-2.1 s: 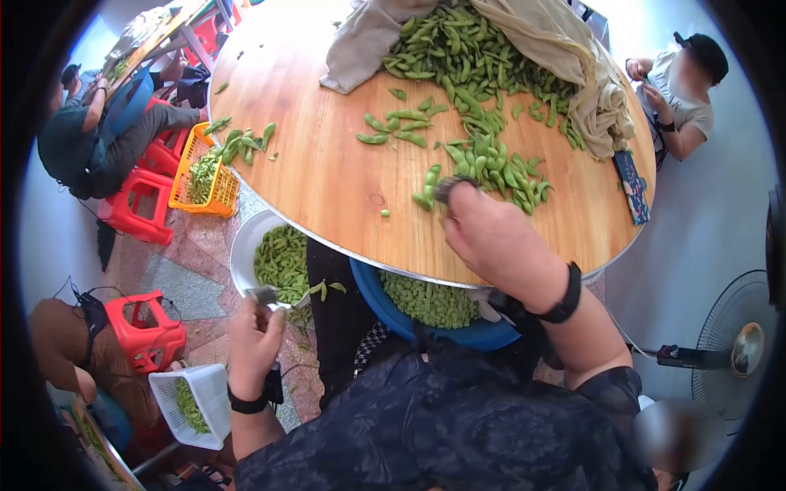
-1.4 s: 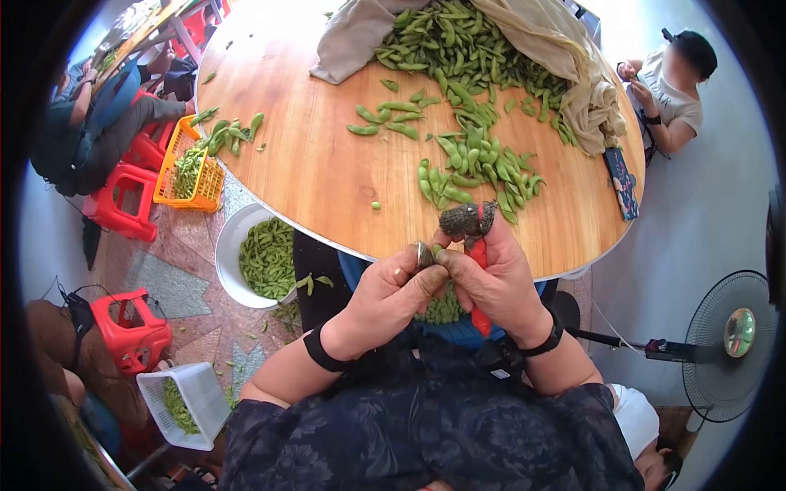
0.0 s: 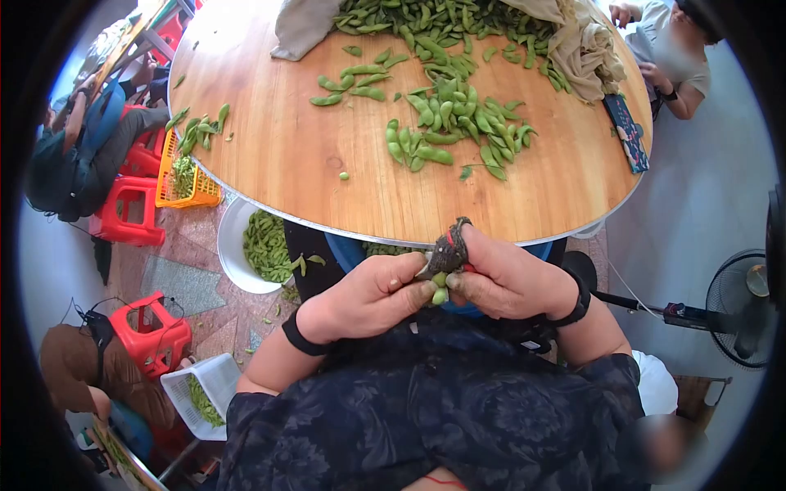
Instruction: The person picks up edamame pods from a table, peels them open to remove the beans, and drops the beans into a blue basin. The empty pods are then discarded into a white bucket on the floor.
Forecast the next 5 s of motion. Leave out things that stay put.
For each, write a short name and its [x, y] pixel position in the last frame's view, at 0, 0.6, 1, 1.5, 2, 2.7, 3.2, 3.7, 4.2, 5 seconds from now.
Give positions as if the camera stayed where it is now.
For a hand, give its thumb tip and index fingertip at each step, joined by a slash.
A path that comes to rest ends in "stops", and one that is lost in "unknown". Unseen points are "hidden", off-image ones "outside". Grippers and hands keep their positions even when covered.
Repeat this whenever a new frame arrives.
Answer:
small red-handled knife: [467, 265] [457, 259] [450, 254] [483, 270] [479, 295] [480, 315] [477, 298] [475, 284] [486, 283] hidden
green edamame pod: [434, 155] [432, 153] [411, 255] [437, 256] [438, 284] [429, 278] [425, 285] [442, 288] [465, 277] hidden
left hand: [438, 287]/[445, 295] [240, 281]/[232, 269] [378, 245]/[407, 264] [431, 281]/[414, 277] [432, 300]/[418, 309] [422, 269]/[430, 298] [428, 299]/[410, 300] [438, 295]/[425, 296] [446, 281]/[450, 275] [244, 284]/[245, 258]
right hand: [451, 287]/[443, 262] [452, 158]/[452, 141] [442, 262]/[436, 249] [469, 262]/[460, 257] [455, 285]/[443, 285] [449, 268]/[446, 276] [443, 291]/[451, 281] [457, 288]/[467, 276] [483, 285]/[483, 272] [405, 153]/[410, 130]

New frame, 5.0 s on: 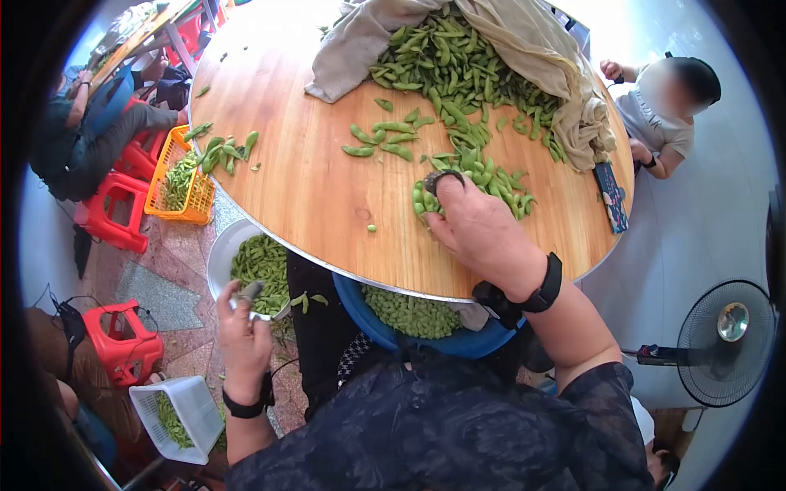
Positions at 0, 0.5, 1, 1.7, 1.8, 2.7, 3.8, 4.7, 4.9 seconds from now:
small red-handled knife: hidden hidden [478, 295] hidden hidden hidden [508, 285] [538, 323] [534, 335]
green edamame pod: hidden hidden [435, 280] [455, 314] [457, 313] hidden hidden hidden hidden
green edamame pod: [448, 224] [448, 224] [448, 224] [448, 224] [448, 224] [448, 224] [460, 268] [497, 298] [503, 307]
left hand: [256, 317]/[260, 291] [368, 305]/[376, 282] [430, 285]/[452, 289] [445, 326]/[442, 321] [446, 321]/[443, 318] [279, 316]/[280, 296] [474, 270]/[490, 255] [494, 315]/[483, 313] [501, 315]/[494, 335]
right hand: [435, 216]/[442, 197] [440, 201]/[438, 185] [452, 286]/[452, 259] [470, 317]/[475, 301] [469, 317]/[474, 301] [478, 249]/[482, 235] [482, 281]/[491, 251] [520, 300]/[510, 303] [516, 308]/[504, 308]

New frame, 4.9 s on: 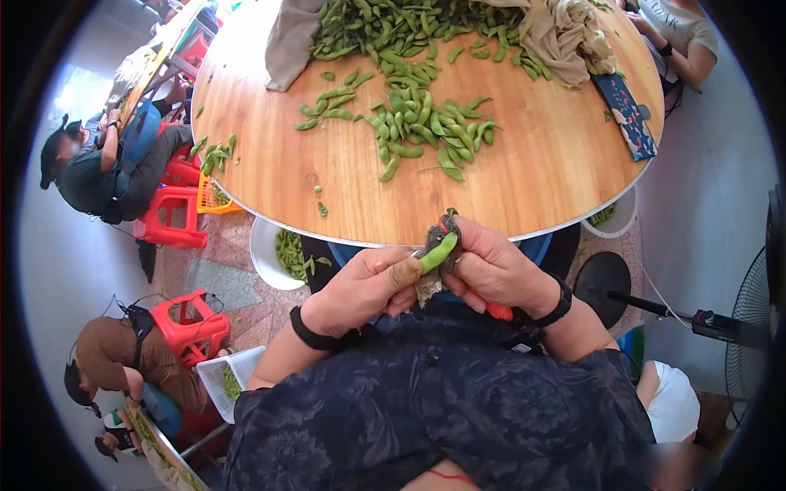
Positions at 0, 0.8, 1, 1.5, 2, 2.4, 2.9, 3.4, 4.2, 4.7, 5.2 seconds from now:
small red-handled knife: [479, 290] [474, 293] [473, 296] [453, 303] [461, 270] hidden hidden hidden [441, 265] [425, 223] [408, 182]
green edamame pod: [437, 254] [437, 245] [438, 251] [427, 244] [426, 269] [429, 279] [420, 289] [420, 287] [408, 245] hidden hidden
left hand: [416, 263]/[420, 286] [428, 269]/[408, 271] [427, 277]/[421, 280] [423, 274]/[394, 272] [407, 270]/[400, 288] [414, 277]/[422, 268] [403, 289]/[432, 274] [396, 289]/[428, 279] [399, 272]/[399, 229] [254, 243]/[248, 214] [313, 243]/[300, 203]
right hand: [451, 256]/[435, 255] [451, 258]/[432, 256] [448, 264]/[428, 260] [428, 256]/[418, 260] [432, 258]/[444, 258] [429, 280]/[448, 271] [413, 307]/[432, 299] [420, 315]/[435, 309] [418, 263]/[419, 236] [429, 187]/[441, 178] [397, 177]/[399, 161]

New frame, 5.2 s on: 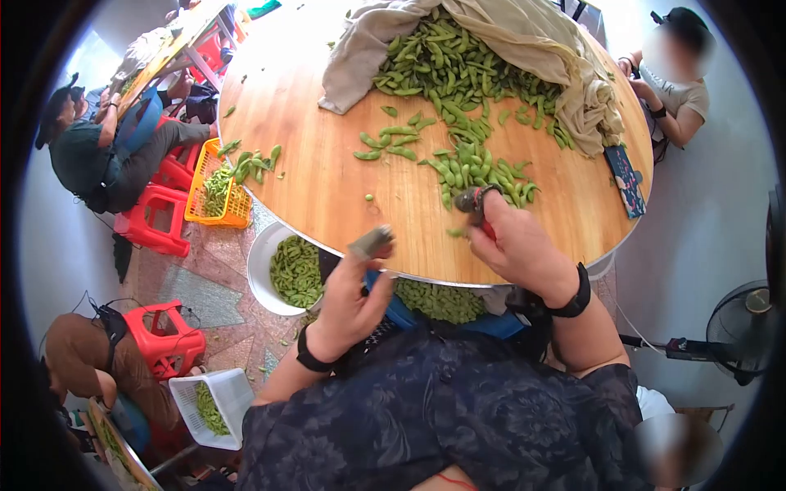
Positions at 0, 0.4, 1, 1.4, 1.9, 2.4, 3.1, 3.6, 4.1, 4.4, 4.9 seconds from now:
small red-handled knife: [486, 230] [516, 280] [508, 301] [509, 309] [504, 313] [500, 316] hidden hidden hidden hidden hidden
green edamame pod: [457, 231] [473, 257] [472, 284] [475, 274] [459, 279] [463, 289] [456, 310] [453, 323] hidden hidden hidden
left hand: [391, 275]/[384, 235] [466, 275]/[463, 293] [462, 294]/[464, 304] [470, 298]/[460, 286] [458, 286]/[452, 298] [464, 294]/[467, 303] [452, 316]/[437, 327] [455, 326]/[437, 327] [287, 282]/[288, 270] [370, 201]/[374, 186] [435, 304]/[454, 289]
right hand: [477, 224]/[481, 211] [497, 260]/[494, 248] [488, 280]/[481, 280] [487, 271]/[480, 273] [473, 285]/[477, 277] [479, 289]/[477, 287] [476, 315]/[485, 308] [464, 317]/[473, 310] [464, 318]/[468, 312] [468, 323]/[478, 319] [531, 255]/[535, 247]

